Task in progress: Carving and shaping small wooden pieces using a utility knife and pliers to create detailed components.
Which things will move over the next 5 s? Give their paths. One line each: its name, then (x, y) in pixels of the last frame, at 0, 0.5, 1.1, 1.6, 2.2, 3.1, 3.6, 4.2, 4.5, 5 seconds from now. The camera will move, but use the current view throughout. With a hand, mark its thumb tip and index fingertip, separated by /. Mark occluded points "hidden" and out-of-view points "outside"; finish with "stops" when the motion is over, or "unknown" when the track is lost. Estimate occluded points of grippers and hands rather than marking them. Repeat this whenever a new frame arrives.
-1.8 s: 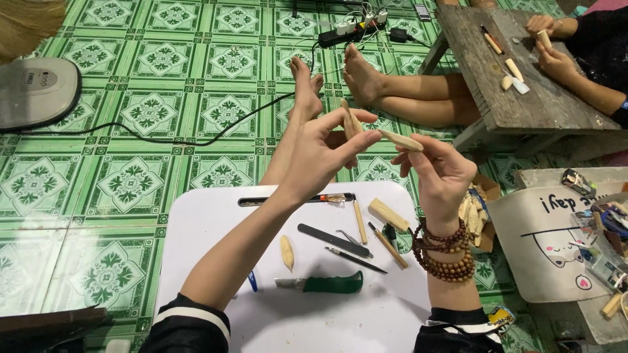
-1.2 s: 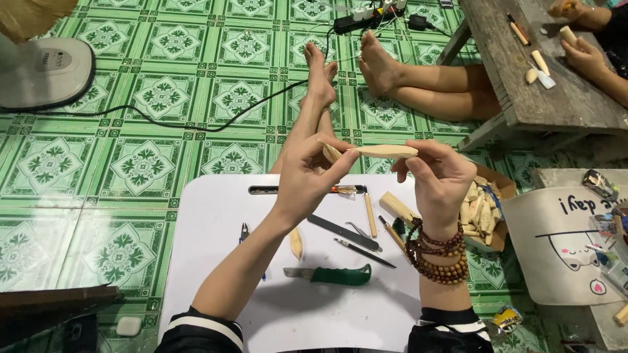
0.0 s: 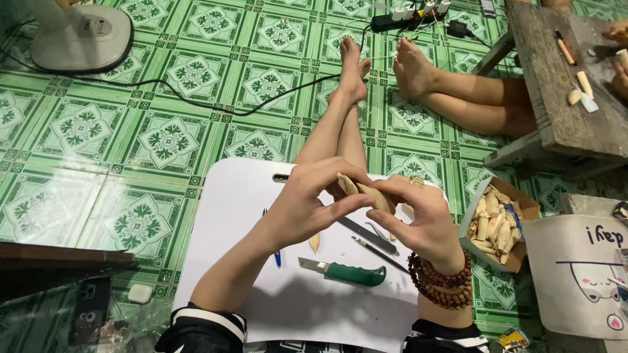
carved wooden piece with grooves: (377, 198) (385, 202) (398, 204) (397, 189) (367, 179) (392, 191) (398, 192) (395, 195) (392, 199) (388, 205)
smooth leaf-shaped wooden piece: (348, 186) (340, 187) (339, 179) (365, 192) (342, 175) (380, 182) (385, 186) (381, 192) (378, 197) (376, 204)
left hand: (370, 198)/(370, 184) (366, 192)/(368, 186) (354, 185)/(369, 170) (382, 205)/(395, 170) (356, 178)/(369, 157) (368, 195)/(372, 170) (376, 200)/(377, 173) (378, 195)/(385, 173) (375, 200)/(386, 176) (363, 214)/(375, 185)
right hand: (366, 211)/(364, 188) (383, 212)/(369, 194) (394, 215)/(383, 188) (384, 197)/(406, 177) (367, 202)/(390, 174) (395, 201)/(419, 165) (398, 203)/(424, 161) (388, 213)/(412, 178) (384, 218)/(414, 191) (376, 223)/(405, 202)

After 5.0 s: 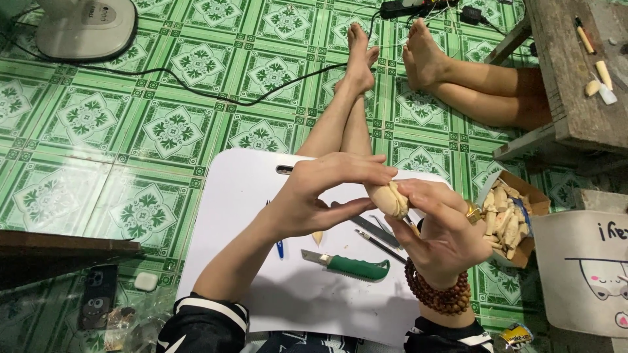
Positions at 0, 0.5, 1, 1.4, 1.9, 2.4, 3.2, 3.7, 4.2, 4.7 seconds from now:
right hand: (385, 218)/(416, 198) (388, 220)/(412, 200) (388, 214)/(406, 193) (388, 215)/(406, 188) (391, 215)/(408, 186) (388, 214)/(402, 189) (392, 208)/(406, 181) (391, 206)/(404, 181) (384, 207)/(396, 181) (395, 201)/(409, 176)

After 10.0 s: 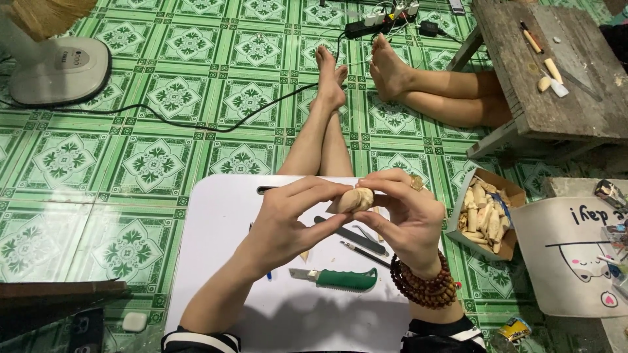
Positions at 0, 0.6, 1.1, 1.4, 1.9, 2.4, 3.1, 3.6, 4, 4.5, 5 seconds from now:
carved wooden piece with grooves: (364, 199) (365, 196) (365, 196) (363, 197) (362, 195) (357, 193) (357, 190) (401, 160) (347, 183) (324, 187) (310, 185)
smooth leaf-shaped wooden piece: (348, 201) (349, 198) (352, 199) (355, 199) (357, 197) (360, 194) (348, 190) (321, 196) (304, 199) (269, 195) (249, 179)
left hand: (347, 216)/(353, 191) (352, 213)/(359, 181) (350, 213)/(360, 180) (347, 214)/(359, 182) (350, 215)/(358, 177) (348, 211)/(355, 176) (348, 210)/(355, 171) (303, 183)/(312, 176) (332, 205)/(329, 190) (300, 198)/(299, 191) (288, 181)/(278, 194)
right hand: (352, 211)/(360, 180) (354, 209)/(364, 179) (353, 209)/(363, 178) (350, 212)/(359, 181) (351, 209)/(364, 177) (350, 210)/(358, 176) (350, 205)/(356, 175) (414, 160)/(417, 131) (357, 179)/(359, 166) (337, 187)/(338, 176) (329, 185)/(329, 175)

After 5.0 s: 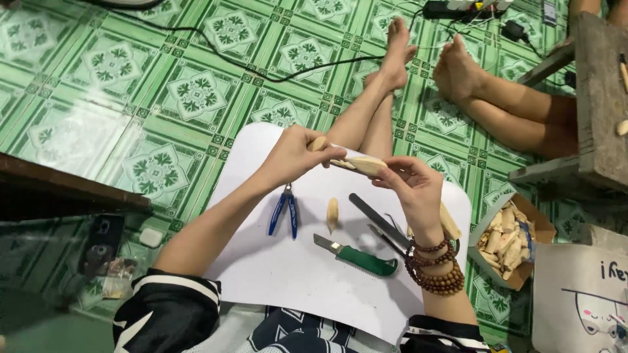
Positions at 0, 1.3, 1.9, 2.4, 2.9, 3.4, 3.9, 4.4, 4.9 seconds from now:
carved wooden piece with grooves: (365, 165) (357, 172) (399, 202) (398, 181) (376, 160) (393, 174) (408, 212) (409, 233) (409, 230)
smooth leaf-shaped wooden piece: (318, 144) (295, 170) (293, 140) (290, 147) stops
green-handled utility knife: (358, 257) (358, 257) (358, 257) (358, 257) (346, 254) (384, 243) (442, 233) (434, 238) (432, 234)
left hand: (345, 155)/(329, 166) (329, 170)/(331, 160) (294, 144)/(294, 131) (384, 196)/(395, 162) (368, 163)/(381, 172) (385, 180)/(399, 179) (423, 235)/(400, 207) (428, 250)/(394, 221) (425, 245)/(395, 220)
right hand: (384, 170)/(386, 160) (373, 176)/(373, 166) (417, 206)/(418, 192) (413, 194)/(414, 182) (349, 260)/(354, 236) (377, 253)/(373, 232) (448, 251)/(427, 206) (432, 253)/(422, 210) (427, 249)/(418, 208)

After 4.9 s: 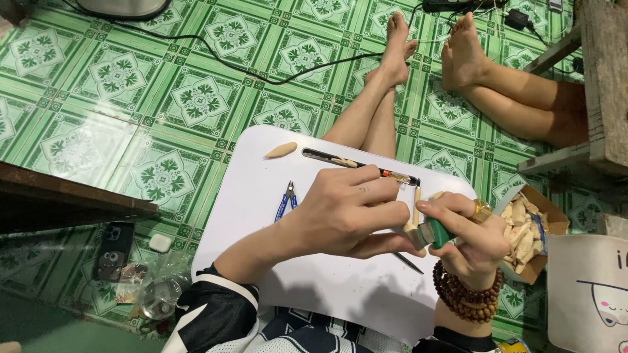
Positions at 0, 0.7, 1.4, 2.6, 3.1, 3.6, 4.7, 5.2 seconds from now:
carved wooden piece with grooves: (409, 228) (402, 219) (410, 217) (397, 209) (401, 212) hidden hidden hidden
green-handled utility knife: (435, 232) (432, 233) (436, 231) (432, 231) (583, 186) outside (558, 192) (539, 197)
left hand: (426, 243)/(395, 218) (414, 236)/(398, 221) (416, 218)/(397, 205) (419, 222)/(386, 208) (417, 222)/(405, 207) (405, 221)/(410, 212) (265, 146)/(274, 122) (276, 149)/(278, 142)
right hand: (429, 247)/(420, 206) (436, 244)/(419, 210) (444, 240)/(420, 215) (438, 232)/(407, 220) (574, 175)/(561, 158) (605, 182)/(607, 172) (572, 192)/(549, 169) (535, 193)/(525, 179)

